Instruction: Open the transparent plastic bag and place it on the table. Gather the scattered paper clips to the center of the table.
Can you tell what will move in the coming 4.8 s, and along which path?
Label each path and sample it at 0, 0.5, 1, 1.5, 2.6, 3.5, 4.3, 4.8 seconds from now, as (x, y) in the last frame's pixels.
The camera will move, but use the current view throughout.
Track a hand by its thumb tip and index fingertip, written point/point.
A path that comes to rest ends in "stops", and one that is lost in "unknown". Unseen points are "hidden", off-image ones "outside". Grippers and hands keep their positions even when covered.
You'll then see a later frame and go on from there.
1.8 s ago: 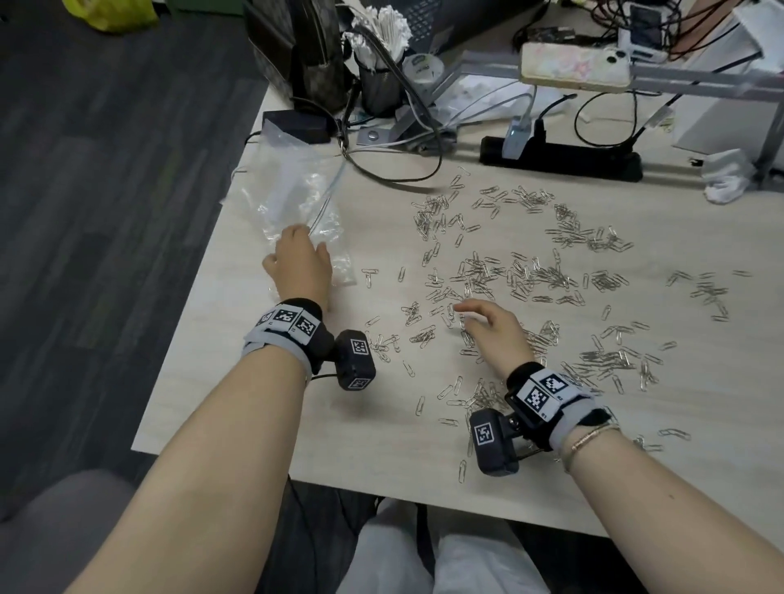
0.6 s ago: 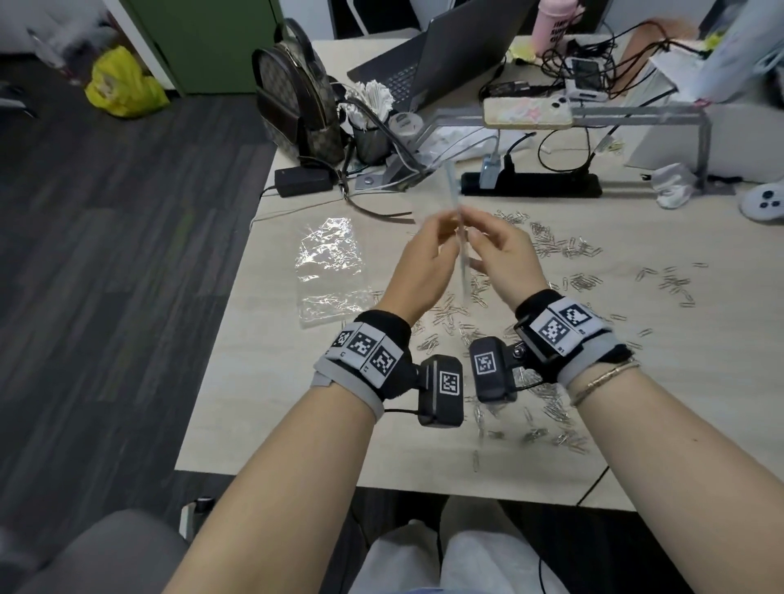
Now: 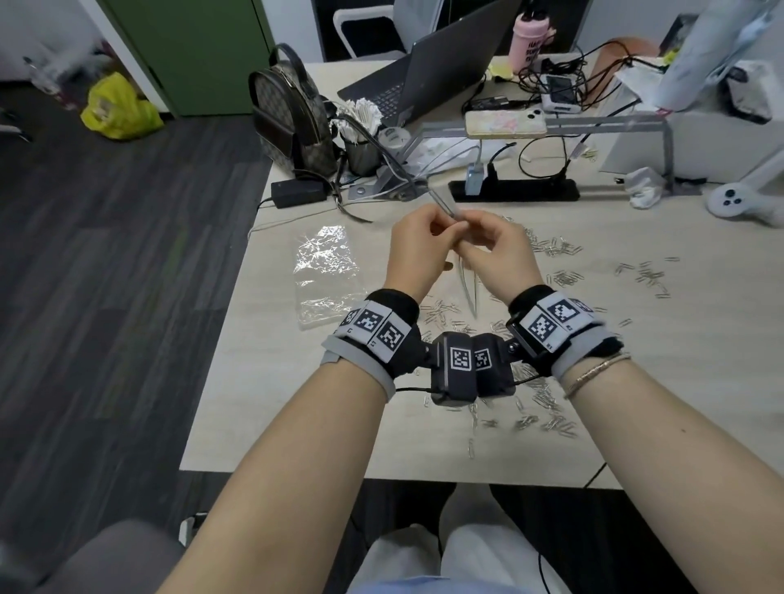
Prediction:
clear zip bag with blue seal: (456, 239) (454, 235) (495, 256) (551, 259) (523, 272) (428, 209) (412, 182) (345, 167)
left hand: (462, 223)/(453, 231) (417, 256)/(426, 265) (454, 264)/(490, 264) (494, 281)/(508, 264) (469, 281)/(477, 255) (370, 249)/(388, 207) (379, 213)/(378, 180) (357, 232)/(348, 185)
right hand: (457, 240)/(452, 213) (521, 238)/(508, 224) (522, 279)/(493, 263) (603, 296)/(582, 262) (585, 297)/(553, 274) (476, 244)/(467, 200) (471, 207)/(448, 202) (498, 235)/(483, 217)

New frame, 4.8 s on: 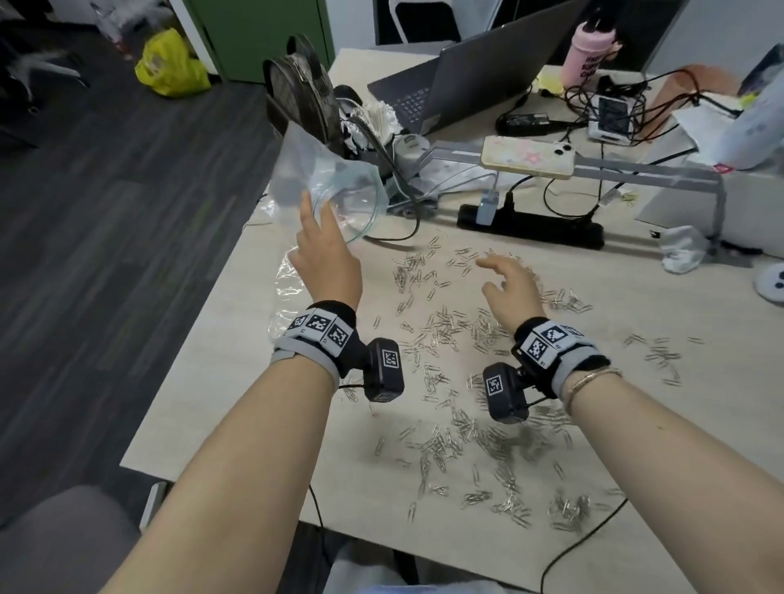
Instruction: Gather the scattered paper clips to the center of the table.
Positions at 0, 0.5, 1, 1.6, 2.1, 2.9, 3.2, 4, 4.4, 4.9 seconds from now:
clear zip bag with blue seal: (328, 186) (359, 214) (355, 210) (352, 205) (349, 210) (353, 210) (349, 221) (402, 245) (467, 274) (467, 264)
bunch of silver paper clips: (472, 374) (472, 374) (466, 373) (467, 368) (460, 382) (467, 396) (463, 401) (462, 388) (500, 393) (497, 398)
left hand: (329, 261)/(327, 207) (355, 263)/(358, 231) (351, 257)/(351, 225) (346, 247)/(344, 231) (350, 257)/(345, 237) (335, 256)/(323, 230) (336, 263)/(316, 237) (413, 283)/(395, 244) (481, 303)/(471, 261) (478, 286)/(460, 247)
right hand: (487, 287)/(476, 262) (500, 280)/(503, 250) (470, 276)/(480, 250) (443, 258)/(432, 237) (407, 261)/(409, 241) (419, 300)/(411, 280) (433, 312)/(438, 285) (475, 336)/(485, 304) (577, 374)/(599, 345) (638, 366)/(674, 344)

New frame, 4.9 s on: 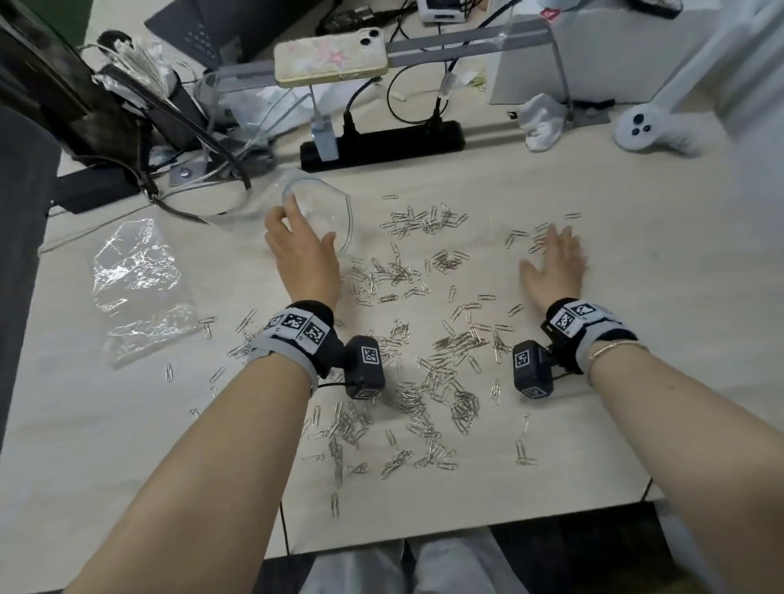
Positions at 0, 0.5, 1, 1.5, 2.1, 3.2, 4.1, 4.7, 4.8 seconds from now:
clear zip bag with blue seal: (306, 214) (301, 222) (305, 221) (269, 217) (273, 225) (320, 225) (324, 238) (299, 285) (297, 289)
bunch of silver paper clips: (410, 343) (402, 345) (391, 341) (397, 355) (386, 369) (390, 363) (384, 356) (371, 371) (378, 367)
left hand: (329, 236)/(288, 197) (318, 239)/(281, 208) (312, 242)/(281, 208) (268, 242)/(228, 203) (275, 246)/(240, 213) (311, 266)/(309, 223) (315, 282)/(311, 239) (289, 322)/(290, 279) (290, 325)/(289, 283)
right hand: (524, 263)/(552, 228) (516, 231)/(546, 208) (395, 285)/(410, 244) (415, 216)/(431, 189) (348, 297)/(338, 267) (386, 328)/(381, 292) (422, 325)/(446, 282) (446, 347)/(464, 310) (477, 346)/(502, 315)

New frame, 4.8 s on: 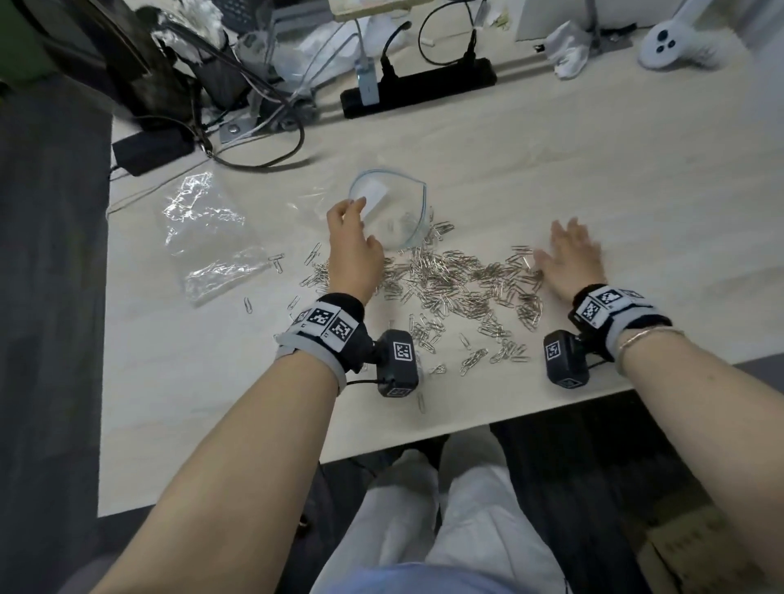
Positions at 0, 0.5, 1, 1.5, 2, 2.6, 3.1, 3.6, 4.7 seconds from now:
clear zip bag with blue seal: (371, 205) (375, 219) (428, 225) (421, 251) (358, 224) (234, 246) (230, 247) (223, 277) (146, 374)
bunch of silver paper clips: (439, 289) (418, 293) (435, 299) (430, 307) (433, 293) (392, 280) (401, 293) (393, 306) (401, 323)
left hand: (367, 239)/(362, 201) (368, 259)/(364, 219) (413, 270)/(417, 227) (411, 302)/(410, 261) (354, 285)/(341, 242) (247, 291)/(223, 252) (250, 281)/(210, 250) (260, 304)/(206, 277) (186, 388)/(130, 375)
right hand: (535, 252)/(555, 224) (439, 297)/(456, 258) (574, 301)/(603, 277) (483, 316)/(509, 282) (478, 323)/(503, 283) (407, 289)/(419, 244) (395, 242)/(397, 206) (388, 313)/(363, 278) (290, 282)/(277, 253)

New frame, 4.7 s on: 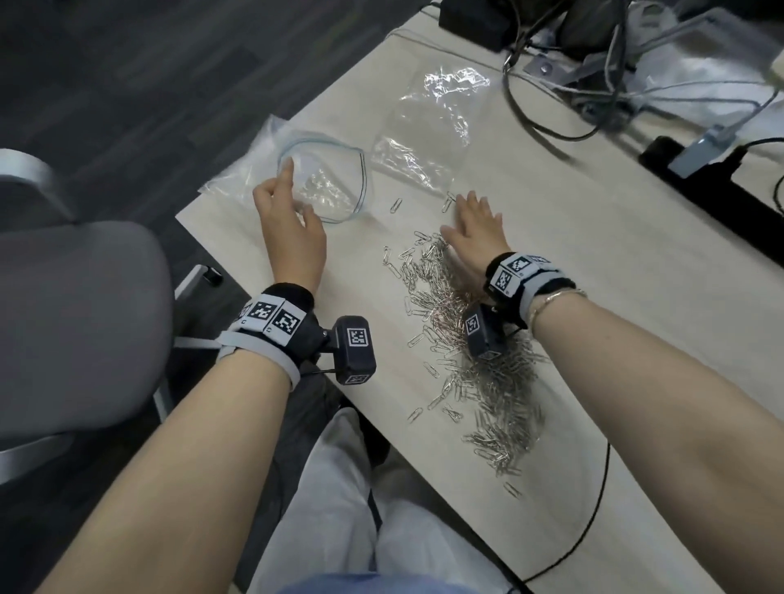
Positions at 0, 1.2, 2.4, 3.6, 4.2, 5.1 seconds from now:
clear zip bag with blue seal: (294, 174) (269, 196) (300, 224) (339, 233) (425, 226) (406, 217)
bunch of silver paper clips: (472, 349) (480, 379) (472, 385) (488, 370) (484, 382) (466, 372)
left hand: (303, 212)/(286, 162) (276, 234)/(261, 191) (310, 258)/(279, 227) (335, 267)/(322, 228) (407, 259)/(398, 215) (398, 244)/(393, 204)
right hand: (442, 227)/(459, 196) (363, 306)/(357, 267) (405, 315)/(409, 269) (388, 411)/(394, 355) (570, 357)/(601, 333) (467, 305)/(494, 274)

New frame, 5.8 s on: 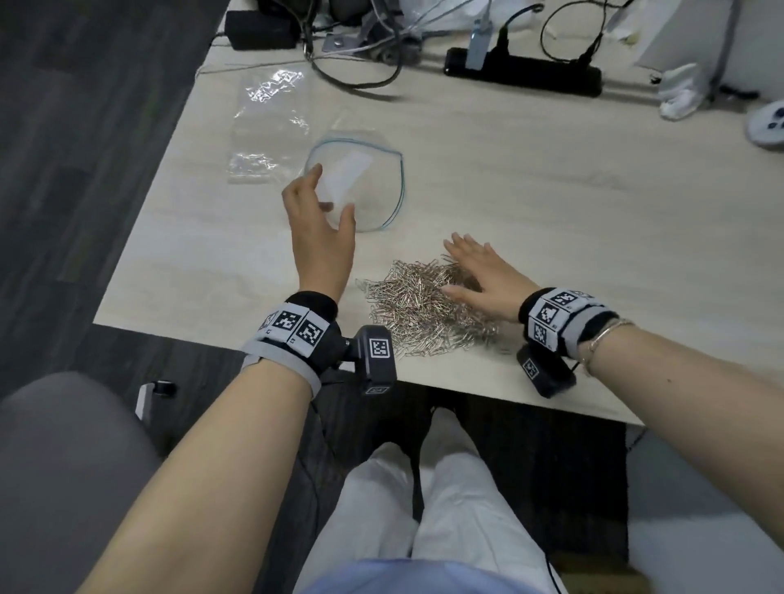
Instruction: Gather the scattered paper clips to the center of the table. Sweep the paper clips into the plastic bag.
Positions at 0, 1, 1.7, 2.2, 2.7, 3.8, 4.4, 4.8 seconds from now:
clear zip bag with blue seal: (350, 181) (459, 199) (667, 283) (756, 391) (632, 486) (426, 426) (452, 459) (439, 447)
left hand: (349, 207)/(322, 171) (450, 217)/(436, 170) (632, 296)/(670, 255) (689, 342)/(717, 342) (597, 441)/(602, 435) (394, 412)/(403, 401) (447, 445)/(433, 442) (409, 450)/(420, 448)
right hand: (441, 288)/(446, 241) (518, 281)/(532, 236) (701, 310)/(688, 282) outside (704, 455)/(672, 443) (461, 442)/(453, 439) (474, 463)/(472, 469) (456, 453)/(452, 450)

